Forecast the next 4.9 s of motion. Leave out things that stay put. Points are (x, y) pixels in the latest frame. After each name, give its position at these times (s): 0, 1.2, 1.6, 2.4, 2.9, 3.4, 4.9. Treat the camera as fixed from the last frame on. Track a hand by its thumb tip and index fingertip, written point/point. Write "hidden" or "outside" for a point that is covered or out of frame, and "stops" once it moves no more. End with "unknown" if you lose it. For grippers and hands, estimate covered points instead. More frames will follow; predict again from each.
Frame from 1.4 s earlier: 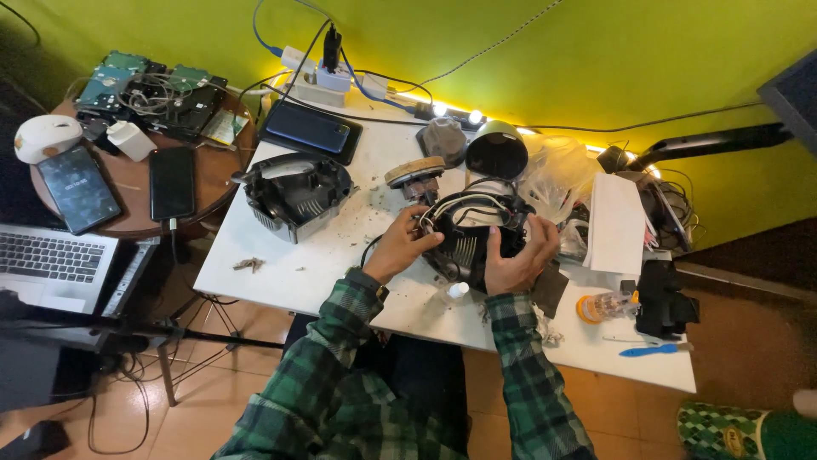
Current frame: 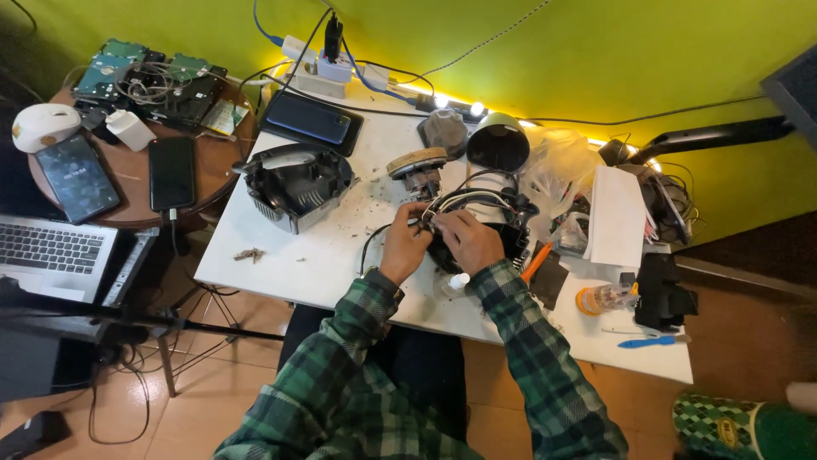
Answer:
black power cord: (370, 238) (371, 237) (372, 236) (370, 237) (370, 238) (377, 232) (372, 257)
left hand: (424, 235)/(426, 207) (444, 225)/(434, 217) (427, 213)/(428, 216) (434, 231)/(432, 220) (435, 239)/(431, 223) (381, 234)/(381, 218) (376, 272)/(383, 267)
right hand: (441, 226)/(436, 217) (459, 252)/(463, 234) (475, 233)/(468, 223) (473, 236)/(471, 224) (472, 236)/(470, 222) (470, 235)/(469, 222) (514, 219)/(510, 210)

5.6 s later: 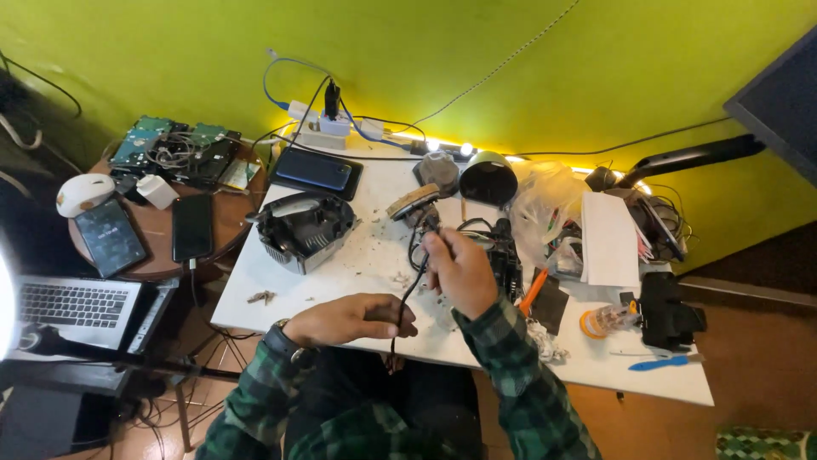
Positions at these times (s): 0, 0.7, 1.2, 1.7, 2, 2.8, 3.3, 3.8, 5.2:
black appliance housing half with white wires: (493, 264) (493, 264) (493, 264) (493, 264) (493, 264) (442, 254) (454, 259) (445, 263) (469, 238)
electric motor with round tan-rimmed fan: (415, 206) (415, 206) (415, 206) (416, 206) (414, 207) (471, 176) (482, 180) (433, 211) (398, 269)
black power cord: (405, 298) (399, 247) (422, 255) (241, 251) (243, 264) (378, 259) (393, 248) (385, 220) (375, 133)
left hand: (402, 331)/(415, 324) (385, 201)/(394, 200) (399, 331)/(406, 342) (174, 207)/(192, 194) (197, 226)/(217, 219) (407, 261)/(391, 243) (422, 244)/(426, 242) (386, 179)/(395, 197) (389, 134)/(371, 147)
right hand: (431, 236)/(424, 257) (392, 289)/(389, 294) (422, 154)/(408, 164) (417, 215)/(438, 184) (406, 220)/(422, 189) (467, 175)/(493, 157) (481, 185)/(508, 158) (433, 237)/(442, 187) (409, 277)/(393, 279)

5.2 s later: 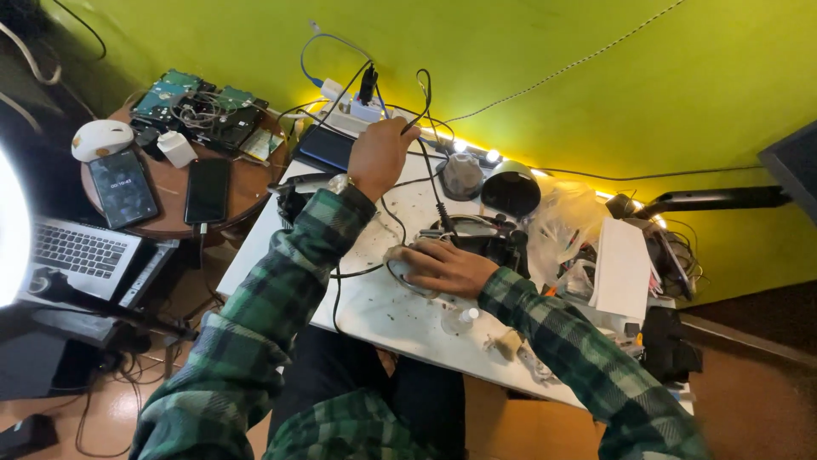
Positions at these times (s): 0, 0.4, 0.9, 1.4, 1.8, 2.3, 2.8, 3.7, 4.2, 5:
electric motor with round tan-rimmed fan: (414, 268) (407, 256) (424, 256) (407, 248) (410, 245) (410, 245) (410, 245) (409, 212) stops
black power cord: (411, 128) (430, 171) (424, 240) (373, 260) (394, 287) (389, 330) (350, 300) (354, 289) stops
left hand: (424, 130)/(403, 141) (460, 146)/(467, 161) (433, 256)/(452, 252) (366, 247)/(390, 256) (410, 298)/(409, 309) (344, 247)/(299, 210) (446, 287)/(446, 283) (436, 263)/(427, 234) (435, 260)/(442, 253) (442, 270)/(435, 263)
right hand: (423, 278)/(408, 279) (412, 258)/(401, 251) (407, 270)/(396, 236) (432, 248)/(399, 215) (442, 271)/(466, 279) (442, 284)/(439, 276) (481, 265)/(472, 251) (478, 295)/(476, 256) (474, 295)/(474, 255) (467, 295)/(465, 252)

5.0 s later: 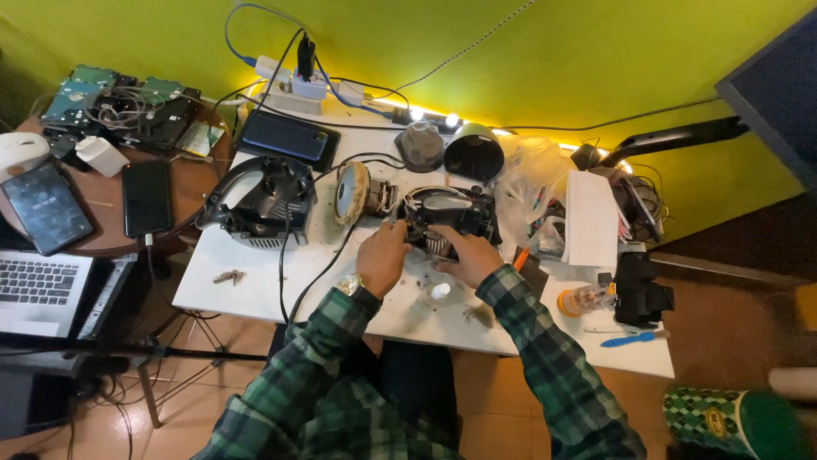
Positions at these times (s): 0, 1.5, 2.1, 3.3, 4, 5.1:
black power cord: (315, 277) (320, 276) (318, 277) (333, 267) (331, 270) (322, 277)
right hand: (437, 268)/(430, 225) (440, 272)/(435, 235) (437, 271)/(433, 234) (413, 221)/(422, 191) (426, 217)/(422, 206) (418, 220)/(418, 213)

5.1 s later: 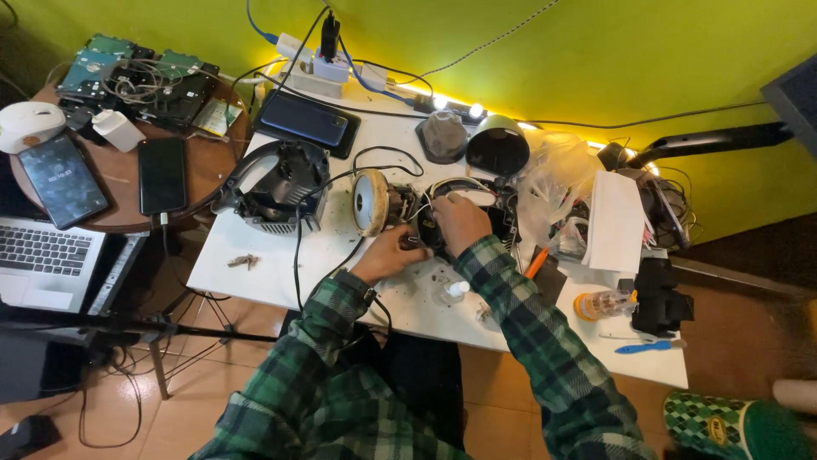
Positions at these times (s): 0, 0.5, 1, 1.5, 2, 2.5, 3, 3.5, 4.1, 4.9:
right hand: (436, 215)/(436, 207) (431, 192)/(443, 192) (439, 195)/(441, 191) (444, 198)/(446, 187) (436, 201)/(440, 190) (438, 196)/(441, 192) (433, 197)/(432, 181) (434, 200)/(433, 186) (434, 195)/(434, 184) (436, 189)/(431, 188)

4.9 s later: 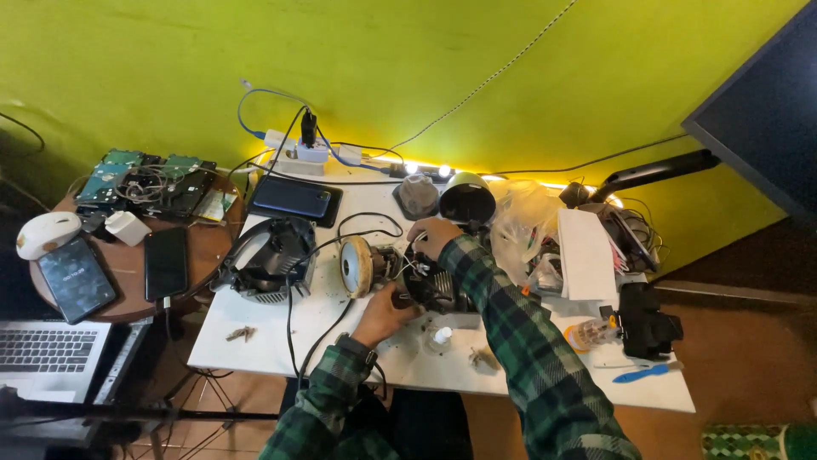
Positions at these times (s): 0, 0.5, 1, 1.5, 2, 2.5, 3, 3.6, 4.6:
right hand: (415, 242)/(410, 242) (412, 242)/(409, 240) (413, 244)/(409, 239) (416, 256)/(418, 244) (420, 263)/(421, 260) (415, 252)/(428, 241) (426, 254)/(428, 245) (419, 259)/(422, 249) (412, 273)/(410, 259)

